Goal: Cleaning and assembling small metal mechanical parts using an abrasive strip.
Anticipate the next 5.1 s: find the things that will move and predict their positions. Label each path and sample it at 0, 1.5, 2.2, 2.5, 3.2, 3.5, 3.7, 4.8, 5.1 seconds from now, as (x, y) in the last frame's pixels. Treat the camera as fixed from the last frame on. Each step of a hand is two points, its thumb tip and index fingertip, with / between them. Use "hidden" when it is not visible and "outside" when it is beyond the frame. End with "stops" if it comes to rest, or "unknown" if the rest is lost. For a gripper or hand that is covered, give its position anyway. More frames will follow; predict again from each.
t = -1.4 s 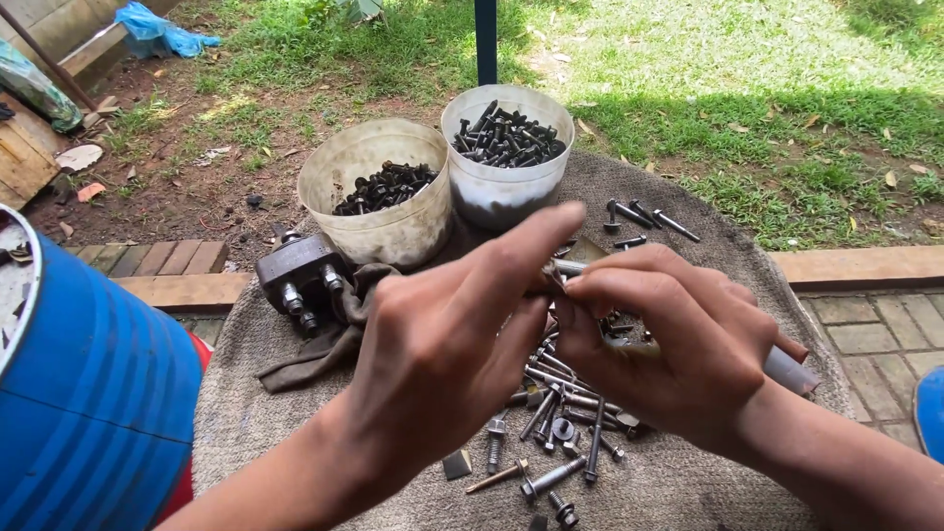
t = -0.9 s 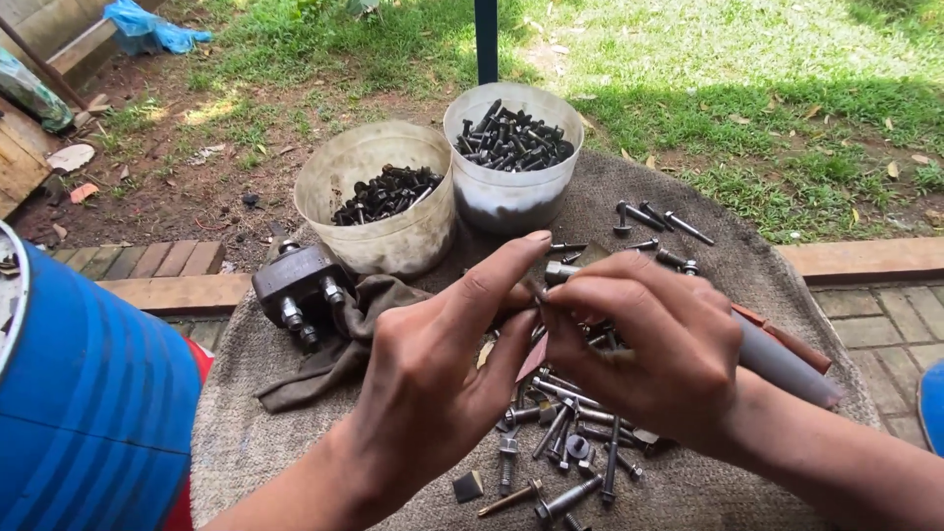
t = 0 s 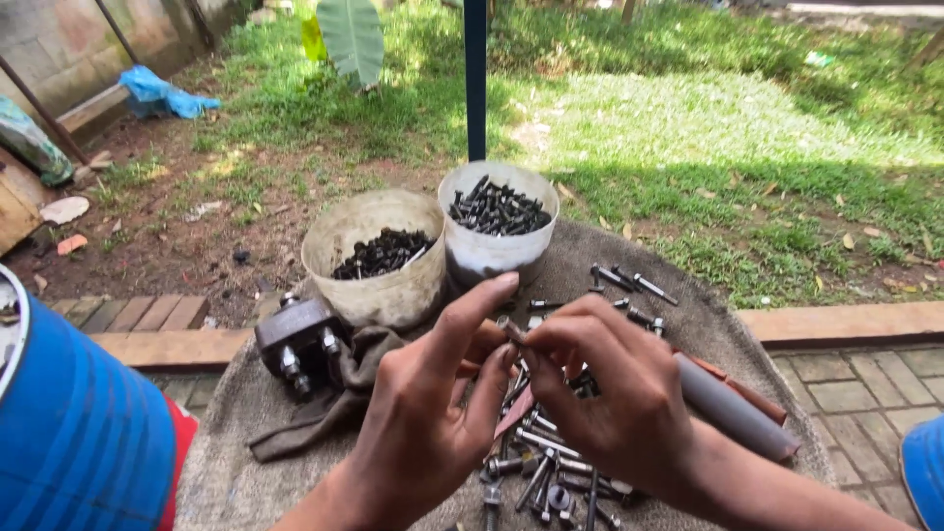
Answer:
rolled reddish abrasive strip: (515, 333) (516, 347) (556, 390) (553, 381) (553, 401) (549, 387) (550, 373) (543, 381) (532, 365)
small steel bolt: hidden hidden (543, 397) (540, 380) hidden hidden hidden (518, 377) hidden
left hand: (508, 354)/(509, 281) (499, 358)/(507, 305) (512, 416)/(514, 372) (518, 413)/(527, 394) (500, 385)/(524, 392) (509, 387)/(524, 390) (510, 388)/(519, 385) (509, 381)/(507, 366) (514, 398)/(514, 376)
right hand: (525, 352)/(530, 343) (533, 360)/(541, 344) (568, 430)/(580, 397) (561, 395)/(575, 373) (545, 399)/(559, 371) (538, 392)/(557, 371) (545, 370)/(563, 360) (556, 374)/(563, 374) (537, 384)/(548, 376)

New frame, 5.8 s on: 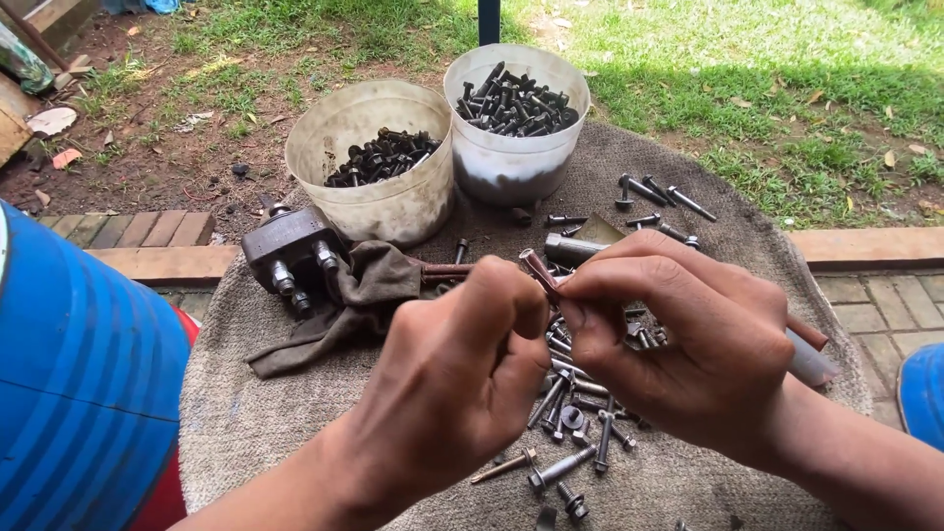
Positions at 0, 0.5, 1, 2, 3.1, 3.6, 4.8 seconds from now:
left hand: (535, 331)/(526, 328) (538, 326)/(514, 330) (520, 299)/(493, 304) (471, 270)/(423, 305) (526, 330)/(534, 327) (524, 315)/(503, 314) (538, 325)/(511, 333)
right hand: (571, 289)/(568, 287) (572, 282)/(569, 286) (572, 281)/(564, 285) (549, 301)/(545, 291) (571, 316)/(575, 299) (575, 303)/(575, 303) (565, 292)/(571, 276)

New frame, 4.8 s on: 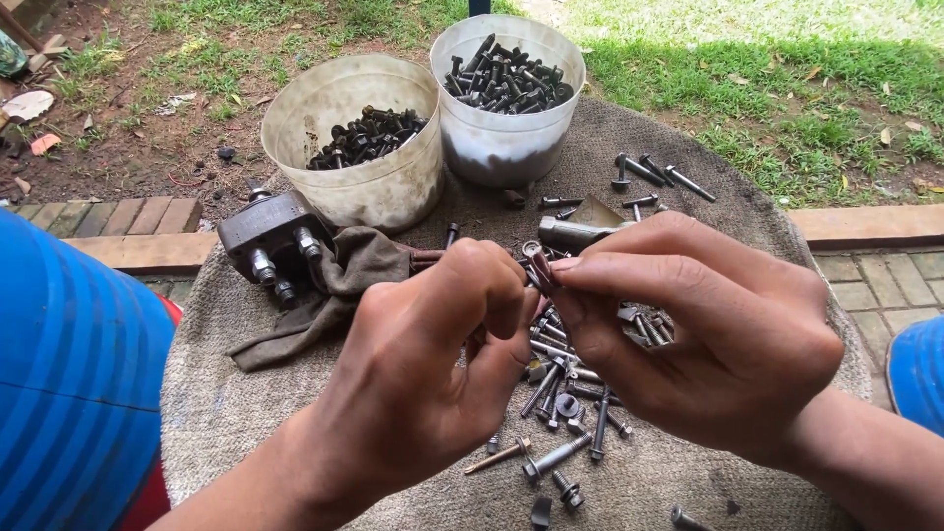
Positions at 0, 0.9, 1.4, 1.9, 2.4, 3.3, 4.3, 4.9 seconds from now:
rolled reddish abrasive strip: (541, 270) (567, 282) (561, 379) (565, 400) (577, 386) (610, 351) (612, 429) (567, 338)
small steel bolt: hidden (468, 309) (517, 366) (519, 388) hidden hidden hidden hidden
left hand: (529, 318)/(500, 328) (508, 285)/(507, 279) (536, 385)/(540, 348) (525, 409)/(534, 377) (528, 396)/(542, 376) (540, 403)/(552, 386) (588, 415)/(583, 420) (578, 445)/(566, 457)
right hand: (559, 283)/(565, 266) (597, 261)/(566, 263) (576, 346)/(561, 350) (569, 374)/(574, 371) (576, 347)/(597, 347) (608, 346)/(611, 328) (627, 338)/(650, 346) (625, 339)/(628, 354)

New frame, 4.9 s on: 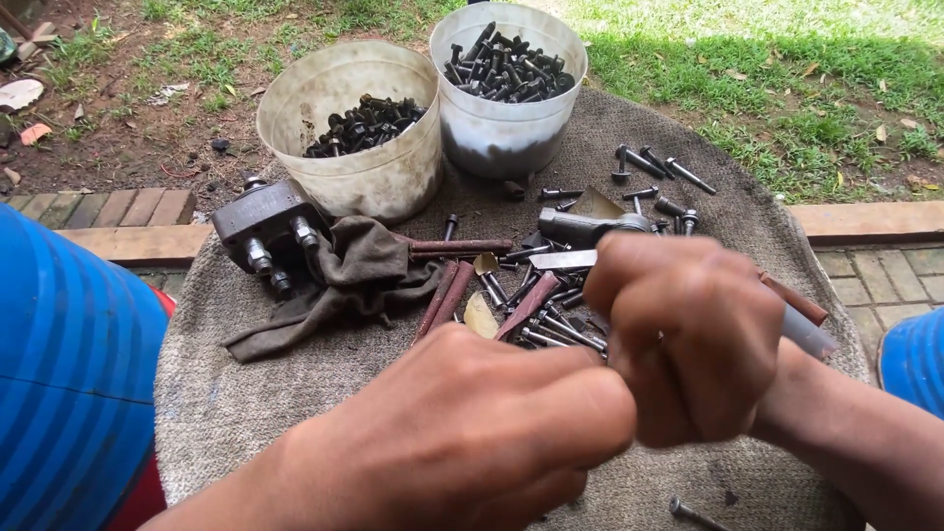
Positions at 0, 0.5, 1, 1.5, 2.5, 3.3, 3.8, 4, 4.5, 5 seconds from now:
rolled reddish abrasive strip: (569, 325) (536, 257) (528, 231) (558, 270) (524, 182) (556, 207) (554, 276) (557, 298) (564, 315) (561, 327)
small steel bolt: hidden (465, 275) hidden hidden hidden (460, 264) (498, 273) (528, 304) (487, 336) (489, 346)
left hand: (580, 433)/(568, 445) (508, 278)/(501, 266) (502, 264)/(493, 267) (512, 264)/(507, 284) (528, 227)/(511, 236) (515, 282)/(511, 276) (523, 286)/(522, 274) (531, 324)/(528, 299) (512, 335)/(521, 332) (526, 339)/(518, 345)
right hand: (629, 325)/(631, 341) (563, 264)/(549, 261) (536, 237)/(537, 244) (536, 229)/(545, 232) (527, 191)/(527, 189) (576, 239)/(563, 217) (552, 296)/(559, 262) (557, 308)/(561, 280) (556, 332)/(569, 302) (551, 334)/(571, 314)

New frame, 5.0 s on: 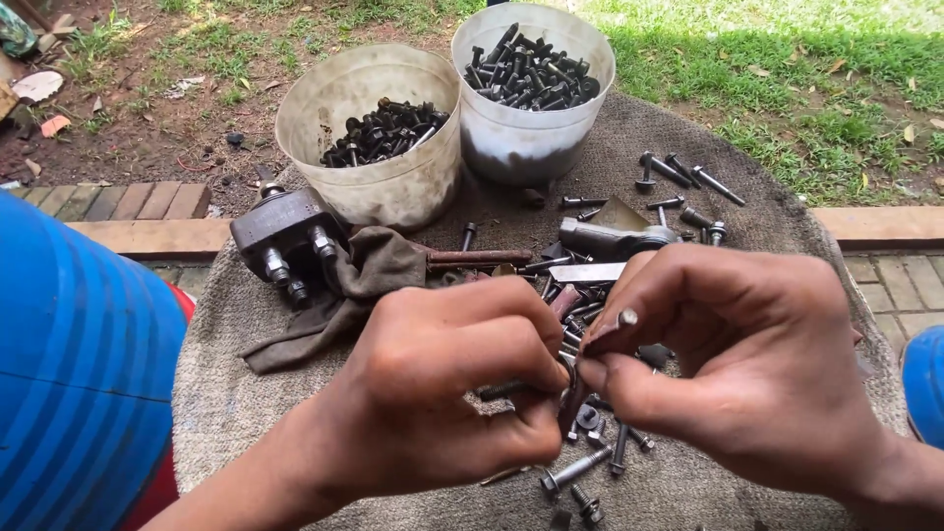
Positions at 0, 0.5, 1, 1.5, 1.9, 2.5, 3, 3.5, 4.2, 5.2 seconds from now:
rolled reddish abrasive strip: (590, 361) (607, 319) (571, 373) (600, 299) (602, 285) (625, 256) (633, 251) (631, 303) (584, 371) (585, 361)
small steel bolt: (516, 386) (523, 393) (519, 375) (567, 329) (578, 336) (595, 364) (593, 351) (603, 373) (603, 350) (613, 366)
left hand: (555, 378)/(548, 389) (562, 388)/(565, 399) (561, 359)/(555, 360) (560, 336)/(573, 310) (561, 339)/(590, 321) (568, 369)/(604, 342) (571, 361)/(600, 329) (580, 381)/(615, 349) (537, 362)/(583, 316) (561, 388)/(605, 335)
right hand: (579, 367)/(602, 349) (590, 330)/(622, 313) (567, 382)/(566, 352) (594, 322)/(579, 285) (597, 371)/(579, 337) (638, 380)/(595, 346) (610, 394)/(593, 366) (653, 307)/(654, 284) (609, 343)/(601, 315) (592, 337)/(592, 297)

